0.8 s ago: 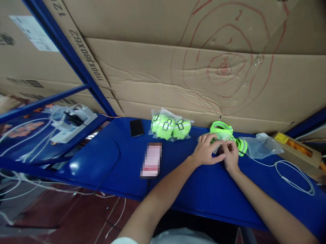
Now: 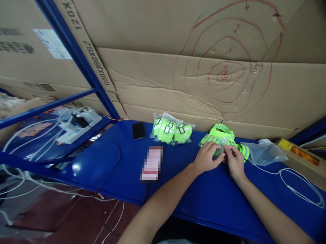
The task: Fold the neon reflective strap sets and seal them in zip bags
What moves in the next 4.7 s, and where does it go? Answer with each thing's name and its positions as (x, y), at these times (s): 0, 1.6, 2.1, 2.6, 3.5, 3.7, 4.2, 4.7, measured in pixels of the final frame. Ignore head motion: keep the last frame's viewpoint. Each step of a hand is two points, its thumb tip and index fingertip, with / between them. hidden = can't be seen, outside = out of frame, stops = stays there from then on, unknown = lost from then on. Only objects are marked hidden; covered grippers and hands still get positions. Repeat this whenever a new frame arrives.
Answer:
neon reflective strap set: (216, 148) (222, 138) (216, 142) (210, 147) stops
neon reflective strap set: (183, 133) (183, 133) (183, 133) (183, 133) (202, 174) (202, 177) stops
clear zip bag: (218, 148) (228, 137) hidden hidden (240, 134) stops
clear zip bag: (184, 132) (184, 132) (184, 132) (184, 132) (206, 176) stops
left hand: (224, 155)/(222, 150) (197, 134)/(200, 140) (203, 138)/(205, 142) (199, 136)/(202, 140) (208, 179)/(213, 168) (208, 186)/(216, 176) (211, 190)/(214, 178) (221, 203)/(216, 191)
right hand: (224, 146)/(223, 150) (230, 138)/(240, 138) unknown

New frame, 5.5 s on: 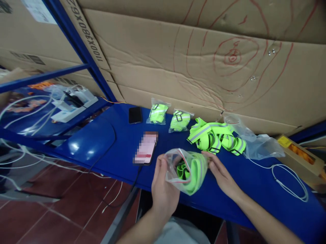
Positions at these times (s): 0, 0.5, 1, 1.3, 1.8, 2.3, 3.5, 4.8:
neon reflective strap set: (190, 173) (226, 136) (243, 130) (240, 130) stops
neon reflective strap set: (180, 121) (180, 121) (180, 121) (180, 121) (182, 115) (185, 139) (179, 131) (217, 118)
clear zip bag: (185, 171) (238, 128) (279, 117) (246, 120) (213, 121) (213, 121) (213, 121) hidden
clear zip bag: (180, 121) (180, 121) (180, 121) (180, 121) (183, 113) (185, 135) (176, 129) (270, 90)
left hand: (165, 159)/(171, 159) (189, 176)/(191, 172) (194, 182)/(198, 182) (192, 141)/(193, 133) (180, 128)/(178, 111) (181, 151)/(182, 136) (165, 124)/(160, 129) (168, 122)/(168, 125)
right hand: (210, 165)/(201, 162) (261, 114)/(263, 114) (308, 97)/(315, 95) (246, 115)/(253, 102) (200, 129)/(201, 118) (189, 129)/(191, 132) (189, 128)/(185, 134) (305, 83)/(322, 73)

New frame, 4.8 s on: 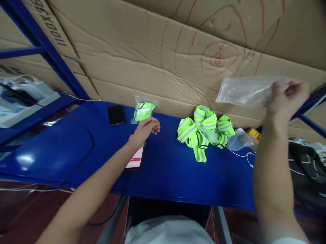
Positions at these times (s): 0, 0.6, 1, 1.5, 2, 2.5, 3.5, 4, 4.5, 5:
neon reflective strap set: (144, 111) (157, 112) (178, 155) (178, 158) (175, 160) (193, 136) (165, 125) stops
clear zip bag: (246, 91) (224, 125) (224, 125) (224, 125) (224, 125) hidden hidden hidden hidden hidden
clear zip bag: (144, 110) (160, 110) (183, 154) (184, 160) (177, 159) (185, 136) (217, 121) (223, 136) (209, 167) hidden
stack of clear zip bags: hidden hidden hidden hidden hidden hidden hidden hidden (212, 195) (205, 183)
left hand: (158, 122)/(157, 125) (157, 122)/(153, 104) (169, 165)/(178, 148) (192, 168)/(187, 168) (168, 155)/(165, 157) (155, 150)/(157, 147) (200, 139)/(194, 133) (205, 166)/(200, 161) (198, 199)/(189, 183) (199, 181)/(190, 167)
right hand: (269, 88)/(279, 81) (208, 140)/(211, 131) (192, 152)/(188, 154) (190, 161)/(192, 164) (189, 167)/(189, 170) (209, 122)/(206, 123) (235, 120)/(231, 122) (238, 134)/(234, 133) (230, 169)/(229, 163) (221, 197)/(217, 188)

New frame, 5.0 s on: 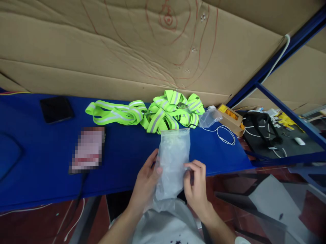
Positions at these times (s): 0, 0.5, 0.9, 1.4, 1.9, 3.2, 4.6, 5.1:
stack of clear zip bags: (172, 165) (153, 164) (148, 163) (151, 161) (146, 161) (150, 161) (144, 164) (34, 161)
left hand: (162, 164)/(159, 152) (141, 167)/(143, 156) (141, 154)/(142, 149) (147, 156)/(146, 148) (139, 154)/(137, 149) (141, 156)/(139, 148) (143, 164)/(143, 151) (33, 160)/(19, 153)
right hand: (189, 173)/(185, 166) (154, 189)/(152, 168) (189, 104)/(190, 105) (154, 155)/(153, 144) (200, 130)/(191, 120) unknown

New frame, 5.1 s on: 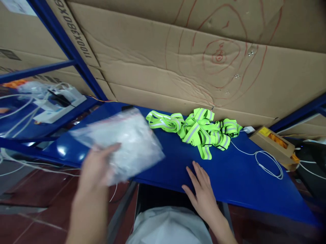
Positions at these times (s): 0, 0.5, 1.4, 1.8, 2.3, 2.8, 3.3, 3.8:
neon reflective strap set: (165, 122) (165, 122) (165, 122) (165, 122) (169, 120) (196, 121) (193, 127) (187, 132)
pile of neon reflective straps: (208, 131) (208, 131) (208, 131) (212, 127) (214, 131) (230, 138) (231, 137) (226, 135)
stack of clear zip bags: (125, 144) (97, 143) (161, 169) (170, 167) (165, 164) (176, 135) (169, 123) (167, 118)
left hand: (125, 144)/(119, 138) (101, 133)/(88, 131) (159, 160)/(150, 141) (167, 158)/(167, 138) (182, 179)/(187, 165) (190, 149)/(191, 140) (179, 128)/(179, 120) (169, 140)/(178, 135)
right hand: (185, 186)/(185, 168) (181, 184)/(180, 172) (183, 159)/(180, 151) (196, 139)/(191, 131) (174, 128)/(176, 123) (204, 132)/(203, 135) (204, 133)/(204, 138) (191, 149)/(191, 147)

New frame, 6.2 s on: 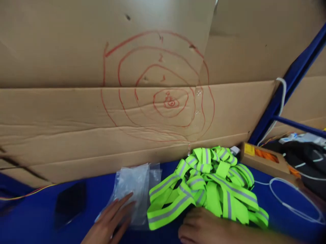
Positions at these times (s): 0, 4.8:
pile of neon reflective straps: (222, 186) (249, 173)
left hand: (127, 221)/(138, 202) (243, 188)/(233, 156)
right hand: (183, 243)/(187, 239) (252, 162)/(255, 147)

